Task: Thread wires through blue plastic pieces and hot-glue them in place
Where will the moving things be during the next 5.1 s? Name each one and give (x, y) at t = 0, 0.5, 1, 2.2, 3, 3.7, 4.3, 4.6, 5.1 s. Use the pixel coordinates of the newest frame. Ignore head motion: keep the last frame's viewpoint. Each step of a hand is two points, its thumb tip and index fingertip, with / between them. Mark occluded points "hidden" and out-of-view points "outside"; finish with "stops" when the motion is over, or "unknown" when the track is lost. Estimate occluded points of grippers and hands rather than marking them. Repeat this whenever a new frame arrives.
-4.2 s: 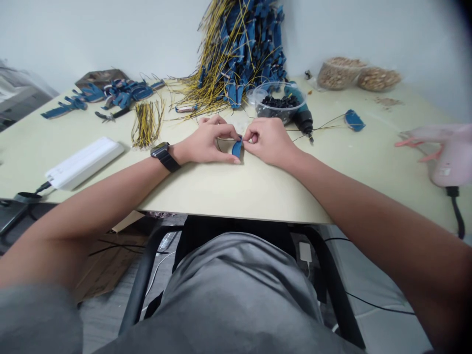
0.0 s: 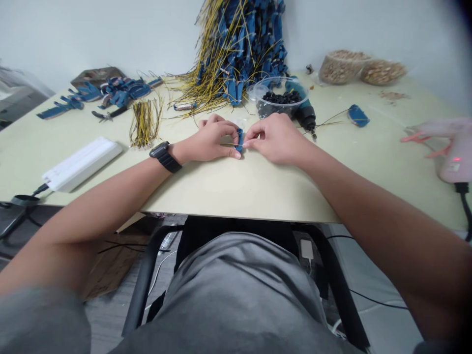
left hand: (252, 158)/(234, 148) (248, 144)/(234, 149) (240, 149)/(234, 148) stops

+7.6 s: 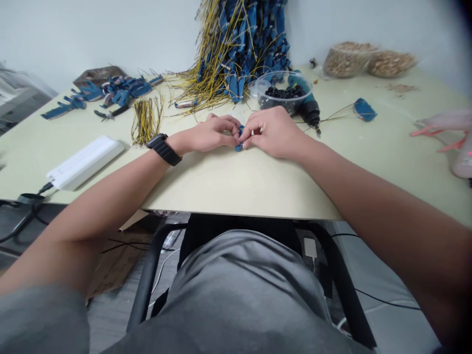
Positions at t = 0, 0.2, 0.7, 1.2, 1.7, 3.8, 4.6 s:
blue plastic piece with yellow and black wires: (240, 141) (240, 140) (240, 141) (238, 141) (238, 143) (223, 144) (230, 136)
left hand: (241, 146)/(237, 146) (240, 146)/(239, 147) (239, 146)/(239, 146) (241, 156)/(237, 147) (243, 157)/(236, 146) (213, 169)/(236, 142) (223, 160)/(231, 126)
right hand: (242, 144)/(237, 146) (244, 143)/(237, 146) (250, 144)/(238, 146) (240, 146)/(236, 144) (242, 146)/(235, 143) (232, 137)/(226, 139) (227, 141)/(233, 151)

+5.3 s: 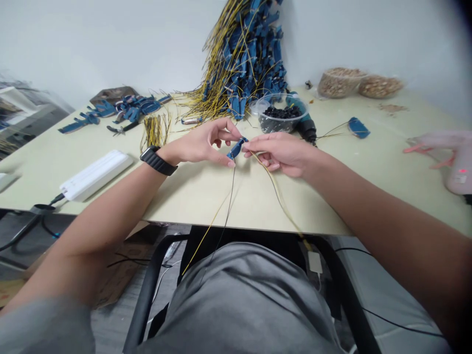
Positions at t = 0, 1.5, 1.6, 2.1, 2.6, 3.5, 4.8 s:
blue plastic piece with yellow and black wires: (237, 148) (245, 139) (245, 139) (244, 142) (244, 142) (243, 141) (232, 137)
left hand: (233, 177)/(234, 141) (250, 161)/(241, 132) (250, 160)/(242, 133) (250, 163)/(243, 133) (248, 168)/(241, 134) (246, 159)/(243, 131) (224, 141)/(235, 133)
right hand: (239, 148)/(245, 151) (239, 134)/(255, 139) (240, 135)/(255, 139) (247, 135)/(252, 140) (247, 136)/(254, 141) (244, 135)/(251, 141) (448, 211)/outside

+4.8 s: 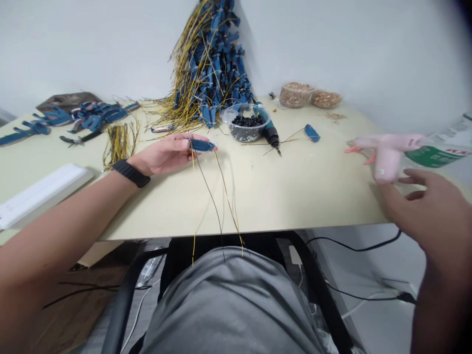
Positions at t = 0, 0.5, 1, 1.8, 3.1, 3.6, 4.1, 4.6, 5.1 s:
blue plastic piece with yellow and black wires: (202, 146) (197, 153) (186, 138) (194, 147) (196, 149) stops
pink hot glue gun: (388, 151) (391, 146) (336, 138) (238, 124) (240, 128) (239, 129) (236, 133) stops
left hand: (194, 150)/(205, 142) (188, 154)/(205, 152) (172, 133)/(193, 138) (183, 137)/(198, 143) (185, 142)/(203, 147) (184, 142)/(200, 148) stops
right hand: (377, 197)/(405, 179) (370, 177)/(382, 166) unknown

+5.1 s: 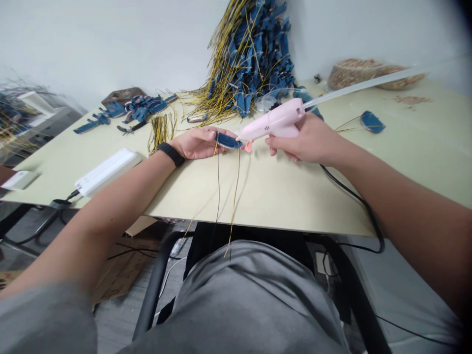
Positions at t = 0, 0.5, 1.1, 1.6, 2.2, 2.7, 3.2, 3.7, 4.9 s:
left hand: (219, 133)/(230, 137) (219, 132)/(231, 138) (217, 135)/(232, 138) (219, 133)/(231, 137) (220, 133)/(231, 137) (219, 132)/(231, 137) (219, 131)/(232, 139) (220, 132)/(230, 137) (221, 143)/(236, 143)
right hand: (266, 144)/(271, 150) (267, 144)/(272, 151) (269, 143)/(274, 151) (271, 144)/(276, 151) (269, 146)/(279, 149) (266, 148)/(281, 148) (262, 148)/(280, 145) (259, 150)/(277, 145) (254, 150)/(265, 149)

